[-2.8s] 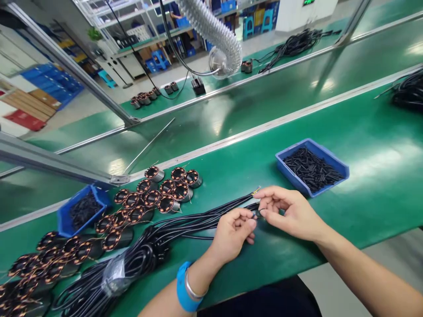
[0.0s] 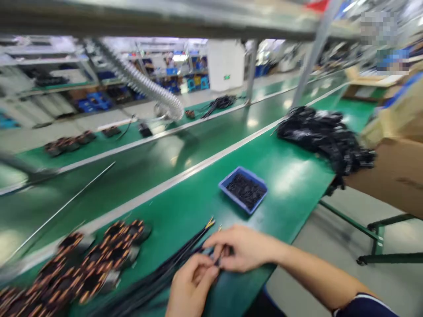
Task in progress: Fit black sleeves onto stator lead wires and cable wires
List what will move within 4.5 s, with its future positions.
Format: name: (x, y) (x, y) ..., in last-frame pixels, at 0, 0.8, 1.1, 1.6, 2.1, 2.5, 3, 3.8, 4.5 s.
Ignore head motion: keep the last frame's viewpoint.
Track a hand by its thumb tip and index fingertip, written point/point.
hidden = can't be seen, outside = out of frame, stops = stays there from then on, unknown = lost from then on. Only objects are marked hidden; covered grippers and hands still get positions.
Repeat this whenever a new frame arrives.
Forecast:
black cable with stripped wire ends: (206, 268) (217, 276) stops
black cable with stripped wire ends: hidden (207, 262) (199, 259) (203, 262) (203, 262) (201, 264) stops
small black sleeve: hidden hidden (210, 245) (212, 238) (212, 239) (208, 253) (209, 245) (208, 245) (205, 253)
right hand: (225, 263)/(207, 253) (235, 191)/(232, 189) (216, 251)/(211, 251) (216, 243)/(211, 235) (217, 245)/(212, 237) (212, 255)/(206, 245) (214, 241)/(205, 228) (215, 243)/(205, 226) (212, 248)/(199, 236)

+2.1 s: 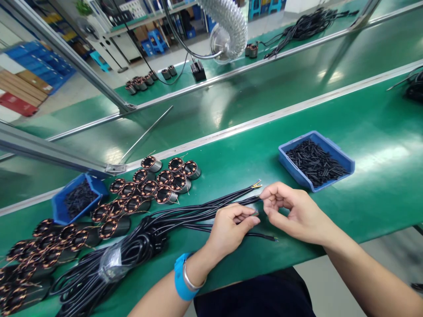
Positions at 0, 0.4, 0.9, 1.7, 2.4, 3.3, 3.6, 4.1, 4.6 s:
black cable with stripped wire ends: (245, 217) (244, 218) (243, 218) (242, 216) (242, 217) (243, 219) (244, 219) (244, 219) (249, 231)
small black sleeve: (262, 203) (256, 213) (260, 207) (259, 208) (254, 213) (253, 214) hidden hidden hidden
small black sleeve: hidden hidden hidden hidden hidden (295, 167) (259, 211) (258, 213) hidden
left hand: (261, 220)/(258, 217) (265, 224)/(254, 216) (260, 220)/(254, 216) (259, 217)/(252, 215) (258, 218)/(250, 215) (255, 219)/(253, 216) (256, 219)/(255, 216) (257, 219)/(255, 216) (261, 232)/(257, 221)
right hand: (267, 210)/(263, 201) (260, 217)/(254, 205) (265, 206)/(258, 190) (266, 208)/(259, 188) (260, 211)/(250, 195) (298, 170)/(289, 169) (266, 206)/(251, 192) (265, 210)/(247, 197) (267, 229)/(253, 227)

